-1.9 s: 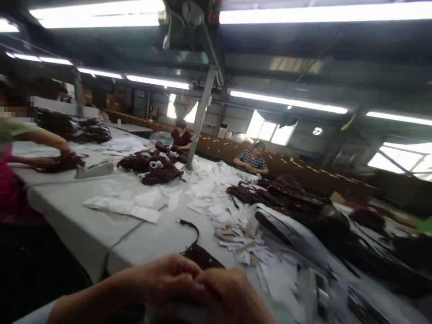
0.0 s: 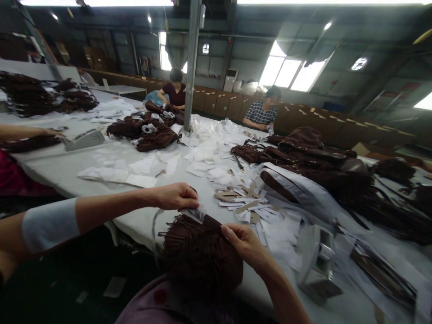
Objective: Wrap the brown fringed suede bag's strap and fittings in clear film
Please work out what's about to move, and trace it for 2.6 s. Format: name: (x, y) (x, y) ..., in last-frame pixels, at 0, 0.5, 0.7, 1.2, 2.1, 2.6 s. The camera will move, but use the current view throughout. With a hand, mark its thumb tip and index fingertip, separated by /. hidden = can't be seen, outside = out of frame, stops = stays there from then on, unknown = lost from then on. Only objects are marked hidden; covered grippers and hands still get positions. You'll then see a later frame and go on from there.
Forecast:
brown fringed suede bag: (201, 255) (208, 251) (206, 251) (212, 252) (213, 250) (213, 254)
clear film strap sleeve: (194, 214) (210, 213) (207, 204) (217, 182) (226, 221) (226, 226)
left hand: (201, 207)/(185, 210) (217, 207)/(205, 208) (210, 198)/(199, 197) (223, 179)/(211, 179) (230, 215)/(220, 215) (224, 228)/(220, 225)
right hand: (221, 227)/(222, 243) (238, 226)/(229, 229) (256, 236)/(246, 230) (242, 224)/(235, 231) (232, 230)/(229, 227) (235, 228)/(233, 225)

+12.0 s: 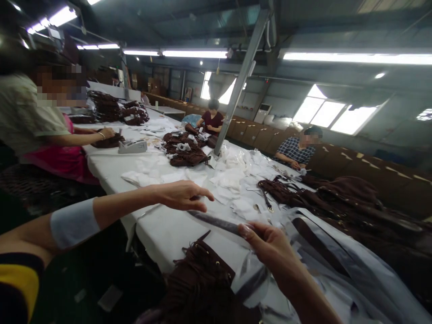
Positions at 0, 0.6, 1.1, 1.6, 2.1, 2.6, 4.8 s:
clear film strap sleeve: (219, 223) (207, 222) (225, 218) (237, 209) (234, 208) (229, 217) hidden
left hand: (208, 207)/(212, 199) (206, 153)/(209, 169) (215, 221)/(223, 213) (233, 199)/(227, 202) (222, 201)/(221, 204) (232, 231)/(234, 226) unknown
right hand: (239, 225)/(241, 239) (207, 225)/(203, 232) (234, 220)/(245, 238) (227, 231)/(229, 219) (236, 216)/(240, 230) (224, 213)/(221, 224) unknown

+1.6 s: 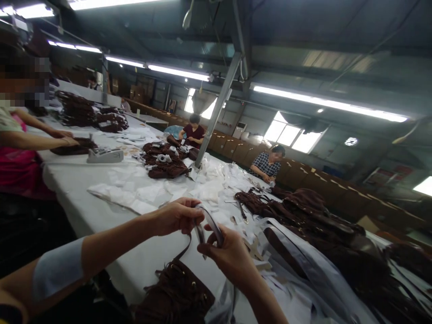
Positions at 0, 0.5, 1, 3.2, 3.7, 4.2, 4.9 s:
clear film strap sleeve: (209, 223) (207, 222) (202, 232) hidden hidden (199, 243) (207, 242)
left hand: (205, 215)/(200, 217) (196, 216)/(195, 219) (204, 245)/(207, 240) unknown
right hand: (200, 246)/(202, 234) (209, 231)/(212, 244) (197, 228)/(195, 239) unknown

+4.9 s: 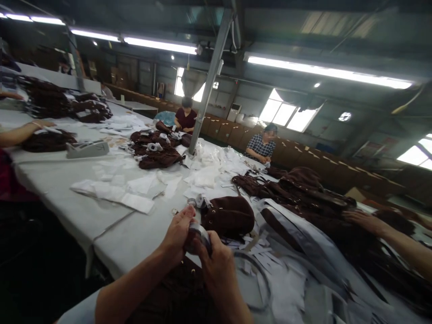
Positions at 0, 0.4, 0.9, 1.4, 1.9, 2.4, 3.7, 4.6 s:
clear film strap sleeve: (200, 236) (206, 238) (200, 221) (204, 228) (203, 214) (200, 195) (213, 229) (209, 226)
left hand: (195, 204)/(195, 216) (215, 210)/(210, 217) (192, 183)/(192, 193) (191, 196)/(196, 206) (207, 185)/(205, 195) (202, 160)/(198, 175) (226, 236)/(226, 225) (201, 189)/(201, 200)
right hand: (198, 240)/(200, 243) (193, 246)/(201, 240) (209, 240)/(204, 240) (205, 238)/(205, 239) (208, 238)/(209, 233) (213, 248)/(219, 216) (214, 239)/(215, 240) (209, 236)/(207, 232)

